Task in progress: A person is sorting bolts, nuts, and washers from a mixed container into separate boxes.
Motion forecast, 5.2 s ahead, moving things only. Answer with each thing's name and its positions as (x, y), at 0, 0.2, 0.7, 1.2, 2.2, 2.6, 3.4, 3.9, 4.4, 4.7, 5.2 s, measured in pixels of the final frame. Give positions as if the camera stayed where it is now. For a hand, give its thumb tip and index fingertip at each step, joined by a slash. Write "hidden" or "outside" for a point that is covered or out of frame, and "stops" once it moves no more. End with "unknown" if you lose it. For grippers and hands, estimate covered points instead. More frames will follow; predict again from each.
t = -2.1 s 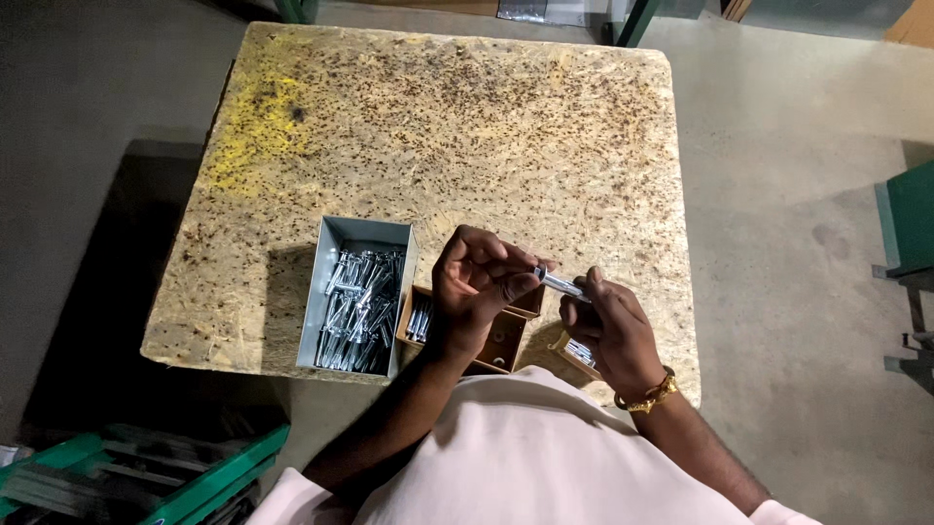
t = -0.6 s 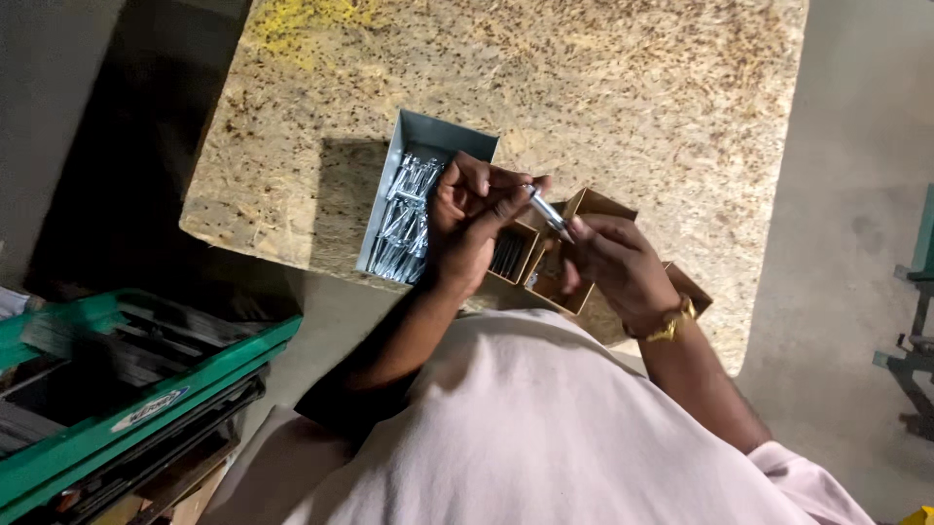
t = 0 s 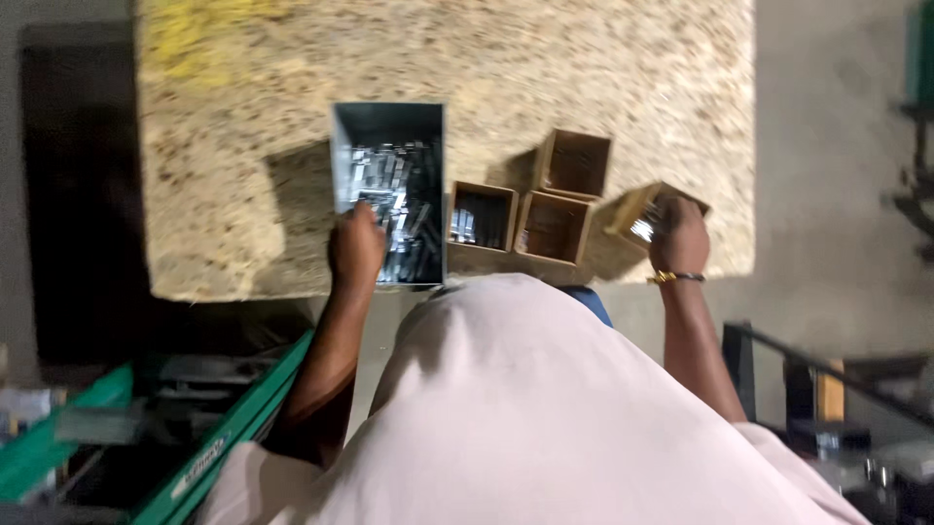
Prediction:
silver threaded bolt: hidden hidden hidden hidden hidden hidden hidden (575, 202) (653, 230) (654, 226) (627, 222)
silver metal sleeve: hidden hidden hidden hidden (679, 191) (641, 203) (652, 179) (662, 177) (693, 196) (707, 194) (664, 195)
left hand: (377, 230)/(371, 222) (443, 216)/(436, 215) (482, 225)/(482, 228) (483, 224)/(484, 225) (466, 212)/(468, 219) (478, 198)/(477, 205) (472, 208)/(466, 201) (574, 203)/(568, 199) (648, 235)/(644, 228) (641, 234)/(635, 226) (616, 230)/(609, 216)
right hand: (666, 215)/(662, 210) (638, 221)/(642, 220) (646, 228)/(644, 219) (656, 228)/(654, 235) (696, 195)/(671, 196) (654, 193)/(637, 197) (665, 172)/(655, 180) (673, 167)/(665, 176) (690, 193)/(687, 195) (690, 196)/(713, 189) (693, 183)/(656, 191)

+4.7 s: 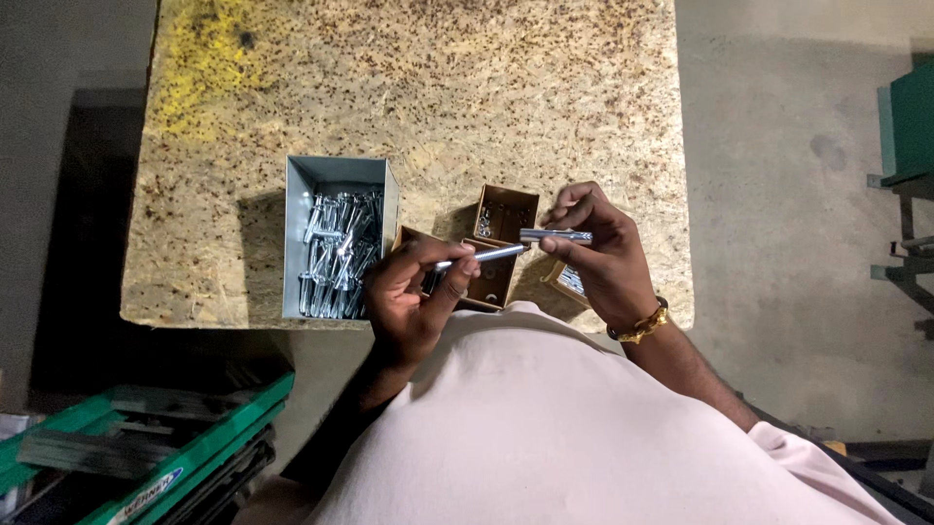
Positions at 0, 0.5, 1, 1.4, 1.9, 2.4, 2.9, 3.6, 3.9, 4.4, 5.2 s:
silver threaded bolt: (485, 257) (468, 254) (476, 252) (501, 246) (408, 233) (399, 255) (388, 265) (387, 279) (369, 275) (386, 276) (432, 256)
silver metal sleeve: (556, 236) (534, 238) (532, 240) (522, 245) (412, 227) (404, 248) (392, 259) (390, 273) (374, 269) (390, 271) (436, 251)
left hand: (473, 263)/(470, 256) (458, 260)/(454, 248) (471, 260)/(463, 250) (491, 251)/(496, 236) (381, 219)/(396, 221) (377, 248)/(389, 245) (361, 262)/(372, 255) (358, 274)/(372, 268) (342, 278)/(359, 276) (362, 277)/(380, 274) (410, 256)/(413, 256)
right hand: (541, 237)/(563, 233) (555, 228)/(529, 235) (554, 218)/(542, 226) (503, 261)/(517, 244) (510, 225)/(516, 225) (496, 230)/(501, 228) (491, 226)/(508, 229) (477, 284)/(482, 283) (478, 217)/(485, 215) (475, 283)/(489, 282) (469, 219)/(467, 214)

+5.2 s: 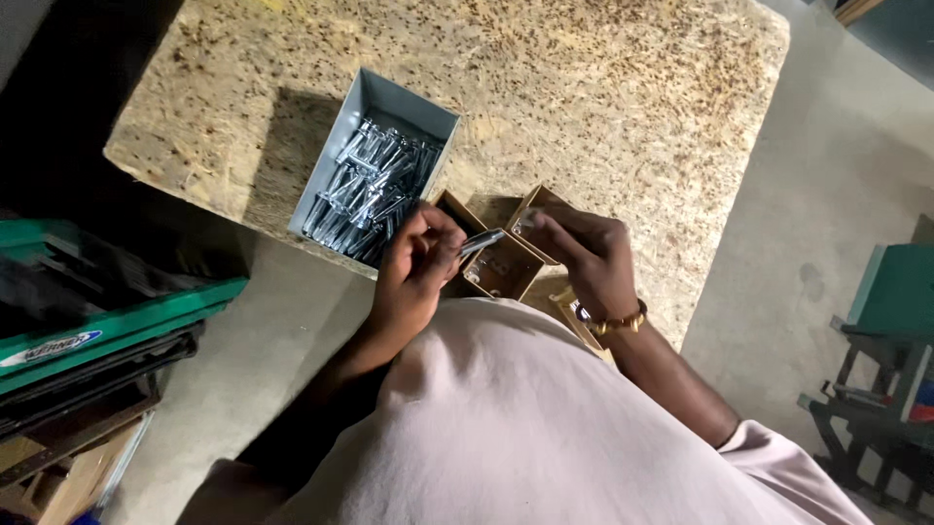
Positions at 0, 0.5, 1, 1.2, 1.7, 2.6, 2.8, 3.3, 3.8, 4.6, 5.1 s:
silver threaded bolt: (477, 244) (511, 237) (522, 243) (516, 239) (534, 248) (542, 260) (542, 259) (536, 256) (550, 272) (536, 238) (539, 239)
silver metal sleeve: (483, 241) (517, 234) (526, 241) (521, 238) (538, 246) (547, 258) (547, 258) (541, 255) (554, 273) (540, 237) (542, 237)
small silver hex nut: hidden hidden hidden (598, 199) (591, 231) (565, 250) (570, 255) (565, 253) hidden hidden hidden
flat silver washer: (522, 222) (546, 226) (550, 235) (544, 231) (559, 242) (562, 256) (564, 255) (558, 254) hidden hidden hidden
left hand: (457, 234)/(458, 235) (491, 217)/(492, 230) (500, 218)/(507, 230) (497, 213)/(504, 226) (513, 231)/(517, 237) (527, 263)/(516, 260) (525, 258)/(516, 258) (520, 252)/(514, 253) (537, 267)/(530, 268) (522, 243)/(510, 243) (517, 237)/(510, 245)
right hand: (523, 220)/(521, 214) (559, 235)/(551, 223) (589, 217)/(568, 193) (595, 206)/(581, 168) (583, 244)/(588, 222) (570, 250)/(560, 258) (586, 253)/(559, 269) (574, 248)/(561, 258) (569, 228)/(570, 205) (567, 216)/(565, 198) (579, 224)/(561, 202)

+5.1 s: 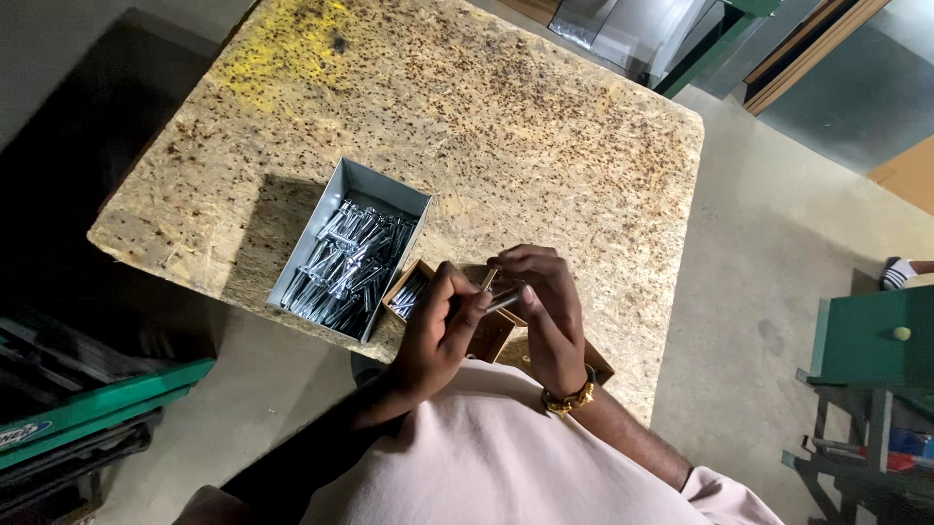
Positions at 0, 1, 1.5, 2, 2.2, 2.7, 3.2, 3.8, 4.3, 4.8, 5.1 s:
silver threaded bolt: (501, 300) (502, 302) (488, 295) (439, 275) hidden hidden hidden hidden hidden hidden hidden
silver metal sleeve: (504, 299) (505, 301) (490, 293) (443, 273) hidden hidden hidden hidden hidden hidden hidden
silver threaded bolt: hidden hidden hidden hidden hidden hidden hidden (449, 294) (519, 336) (535, 342) (527, 344)
silver metal sleeve: hidden hidden hidden hidden hidden hidden hidden hidden (620, 340) (571, 335) (536, 341)
left hand: (481, 299)/(475, 307) (482, 298)/(474, 312) (469, 284)/(462, 296) (430, 265)/(431, 271) (360, 251)/(355, 252) (428, 308)/(426, 301) (426, 300)/(427, 287) (451, 304)/(449, 292) (530, 341)/(540, 328) (564, 346)/(560, 314) (563, 369)/(543, 320)
right hand: (533, 285)/(516, 267) (517, 274)/(502, 283) (516, 276)/(491, 284) (540, 269)/(518, 281) (562, 291)/(555, 308) (559, 377)/(561, 366) (567, 368)/(565, 360) (566, 365)/(565, 361) (620, 331)/(622, 331) (566, 338)/(578, 332) (519, 363)/(529, 332)

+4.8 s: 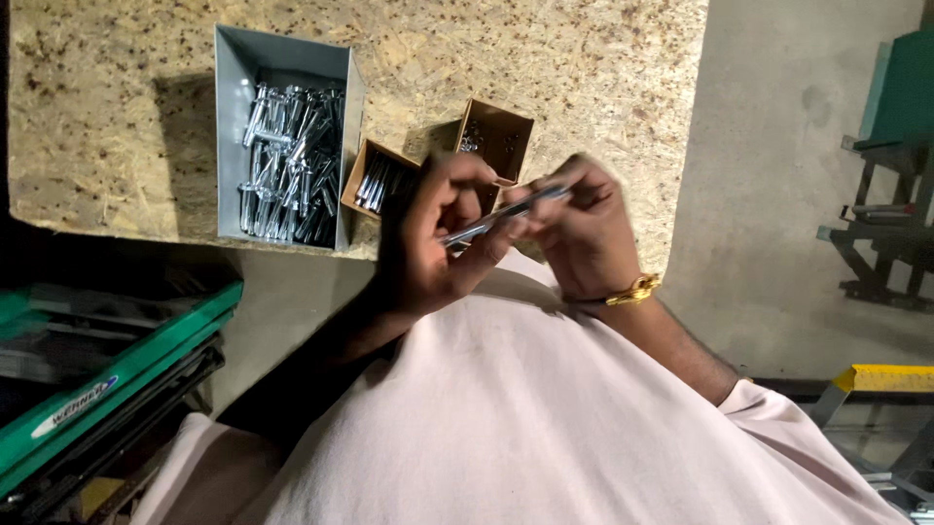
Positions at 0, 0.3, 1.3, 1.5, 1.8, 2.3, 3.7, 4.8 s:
silver threaded bolt: (479, 227) (479, 226) (339, 240) (343, 237) (363, 229) (340, 241) (394, 242) (400, 243)
silver metal sleeve: (537, 197) (491, 219) (343, 234) (346, 231) (367, 224) (344, 235) (399, 237) (405, 239)
left hand: (517, 223)/(505, 183) (522, 252)/(486, 195) (361, 230)/(347, 214) (364, 230)/(352, 211) (380, 230)/(368, 213) (368, 236)/(358, 219) (419, 229)/(419, 209) (432, 241)/(426, 211)
right hand: (530, 204)/(547, 190) (481, 245)/(487, 204) (476, 126)/(482, 123) (477, 146)/(478, 137) (464, 193)/(471, 199) (455, 199)/(453, 202) (448, 244)/(447, 238) (507, 172)/(462, 164)

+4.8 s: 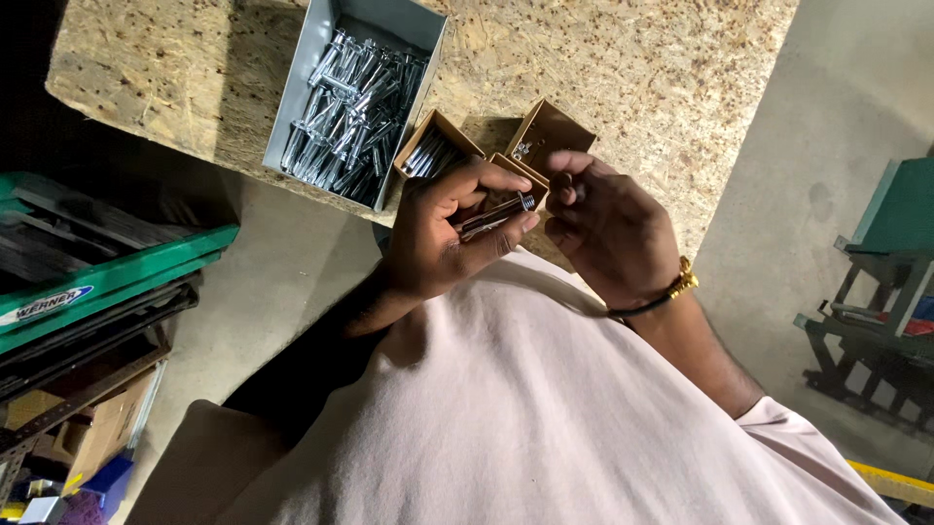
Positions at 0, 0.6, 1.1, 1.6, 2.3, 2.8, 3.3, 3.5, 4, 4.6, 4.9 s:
silver threaded bolt: (493, 216) (504, 202) (513, 198) (514, 200) (516, 203) (513, 206) (514, 212) (522, 215) (524, 213) (524, 207) (524, 201)
silver metal sleeve: (499, 213) (509, 200) (519, 195) (520, 197) (522, 202) (519, 204) (520, 211) (527, 214) (530, 212) (529, 205) (530, 199)
small silver hex nut: (566, 194) (582, 175) (559, 179) (552, 192) (552, 200) (549, 202) (553, 209) (557, 211) (564, 207) (562, 199) (566, 193)
flat silver washer: (527, 201) (538, 188) (546, 184) (545, 190) (545, 198) (542, 200) (546, 207) (552, 209) (557, 208) (556, 201) (559, 193)
left hand: (525, 222)/(528, 192) (537, 208)/(539, 178) (545, 199)/(548, 170) (541, 197)/(540, 171) (537, 207)/(537, 184) (535, 209)/(532, 190) (538, 218)/(540, 203) (545, 218)/(545, 205) (551, 220)/(552, 203) (551, 216)/(553, 194) (549, 209)/(551, 184)
right hand: (599, 178)/(553, 159) (566, 177)/(588, 143) (565, 166)/(559, 165) (549, 193)/(553, 175) (550, 212)/(553, 185) (554, 206)/(545, 181) (563, 205)/(552, 217) (570, 191)/(560, 237) (590, 182)/(562, 210) (556, 172)/(598, 134) (588, 168)/(600, 121)

